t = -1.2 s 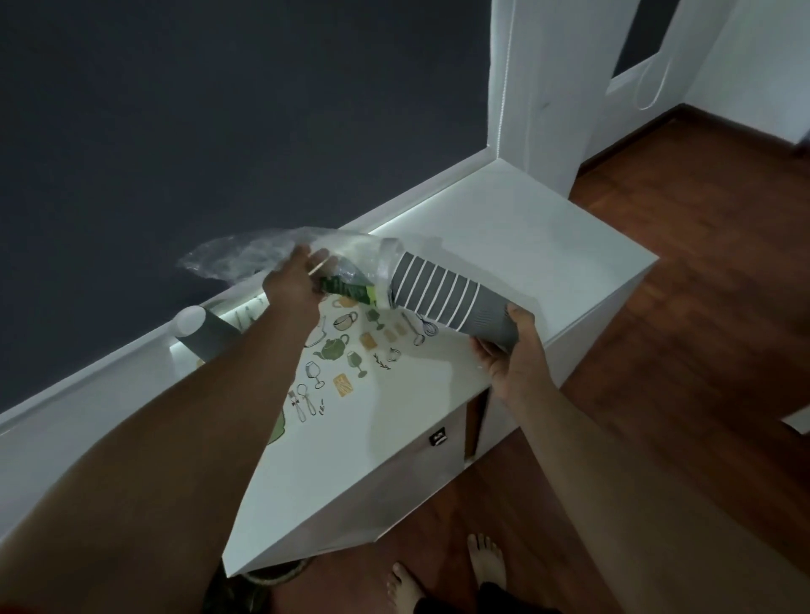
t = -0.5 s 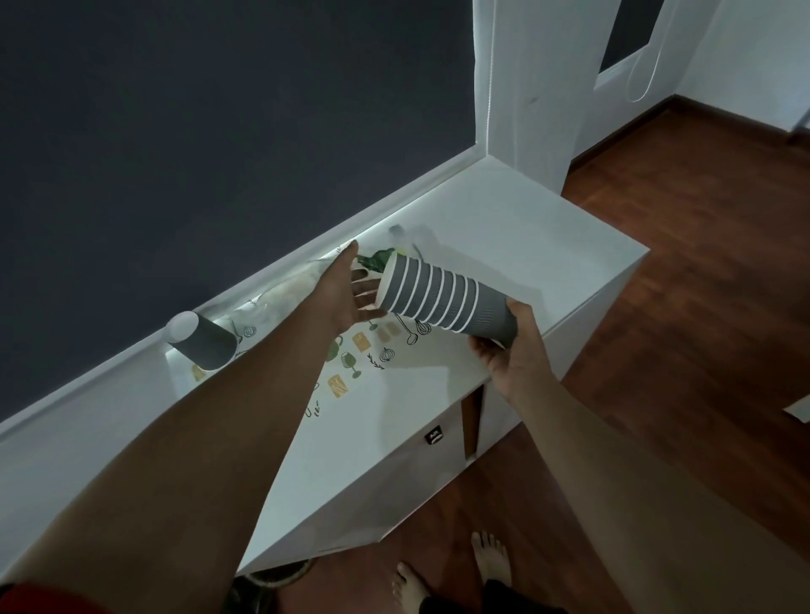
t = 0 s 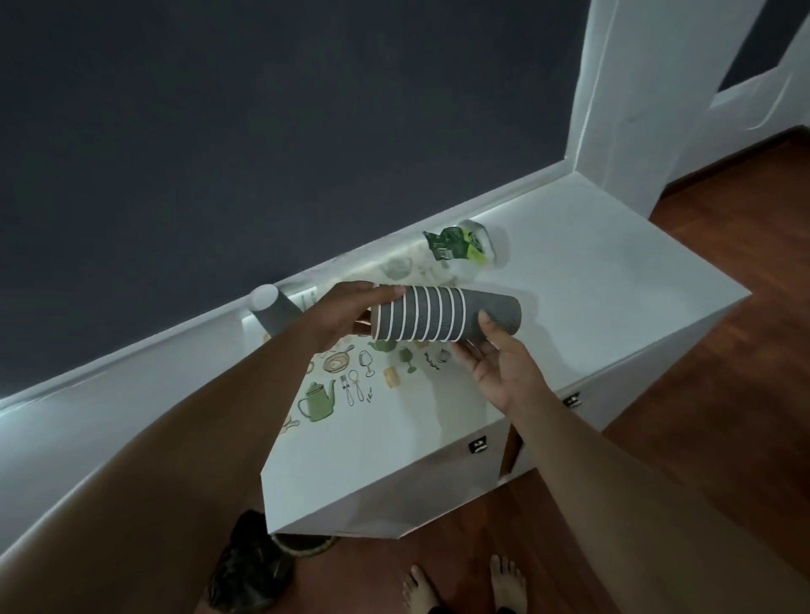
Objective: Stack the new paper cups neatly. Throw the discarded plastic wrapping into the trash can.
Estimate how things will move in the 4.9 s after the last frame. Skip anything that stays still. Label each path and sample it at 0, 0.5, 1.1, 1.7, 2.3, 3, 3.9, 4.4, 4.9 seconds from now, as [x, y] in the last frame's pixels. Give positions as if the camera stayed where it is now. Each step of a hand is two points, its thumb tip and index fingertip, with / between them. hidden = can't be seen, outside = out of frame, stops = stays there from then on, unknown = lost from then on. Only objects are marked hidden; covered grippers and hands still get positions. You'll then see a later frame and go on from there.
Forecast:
stack of gray paper cups: [445, 314] [322, 292] [234, 251] [245, 291] [245, 303] stops
clear plastic wrapping with green label: [411, 260] [411, 260] [411, 260] [411, 260] [411, 260] [411, 260] [395, 315] [375, 345] [369, 347]
left hand: [403, 295]/[398, 301] [292, 346]/[291, 320] [251, 309]/[240, 284] [264, 343]/[254, 325] [249, 362]/[247, 352] [373, 312]/[379, 317] [386, 326]/[392, 327] [347, 355]/[354, 350] [343, 332]/[341, 343]
right hand: [474, 318]/[468, 314] [330, 314]/[332, 295] [250, 291]/[248, 247] [260, 322]/[261, 280] [305, 333]/[306, 304] [477, 251]/[502, 228] [486, 274]/[485, 303] [389, 340]/[397, 325] [376, 334]/[380, 324]

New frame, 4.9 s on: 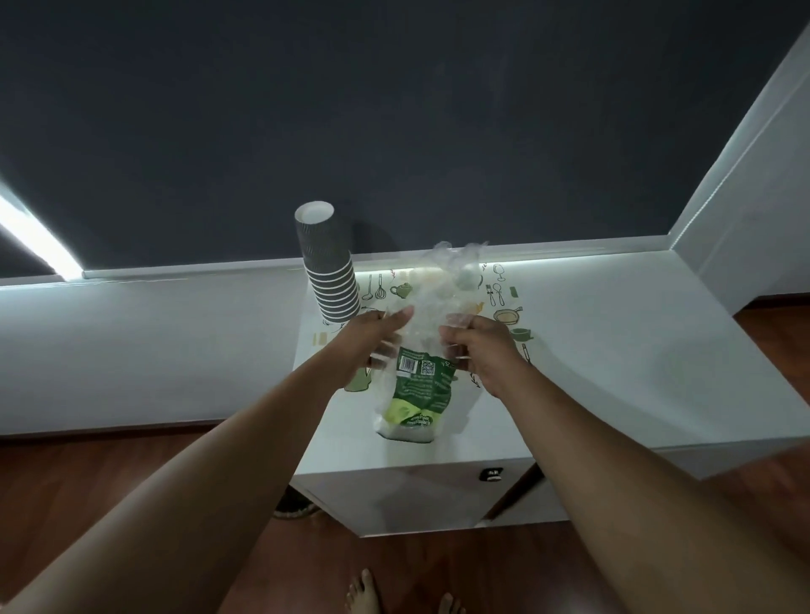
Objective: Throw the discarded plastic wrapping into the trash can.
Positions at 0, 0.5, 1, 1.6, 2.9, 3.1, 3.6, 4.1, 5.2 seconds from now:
clear plastic wrapping with green label: [428, 342] [430, 337] [440, 340] [437, 344] [432, 340] [419, 341] [303, 356] [188, 384] [281, 454]
left hand: [412, 319]/[402, 328] [403, 334]/[419, 327] [423, 321]/[431, 347] [409, 346]/[425, 336] [420, 347]/[406, 339] [407, 341]/[393, 335] [276, 359]/[281, 357] [182, 388]/[183, 398] [272, 455]/[260, 460]
right hand: [439, 333]/[444, 325] [451, 345]/[442, 326] [492, 333]/[481, 331] [451, 352]/[447, 343] [447, 334]/[451, 329] [444, 336]/[440, 339] [330, 344]/[339, 350] [225, 368]/[221, 372] [302, 442]/[309, 439]

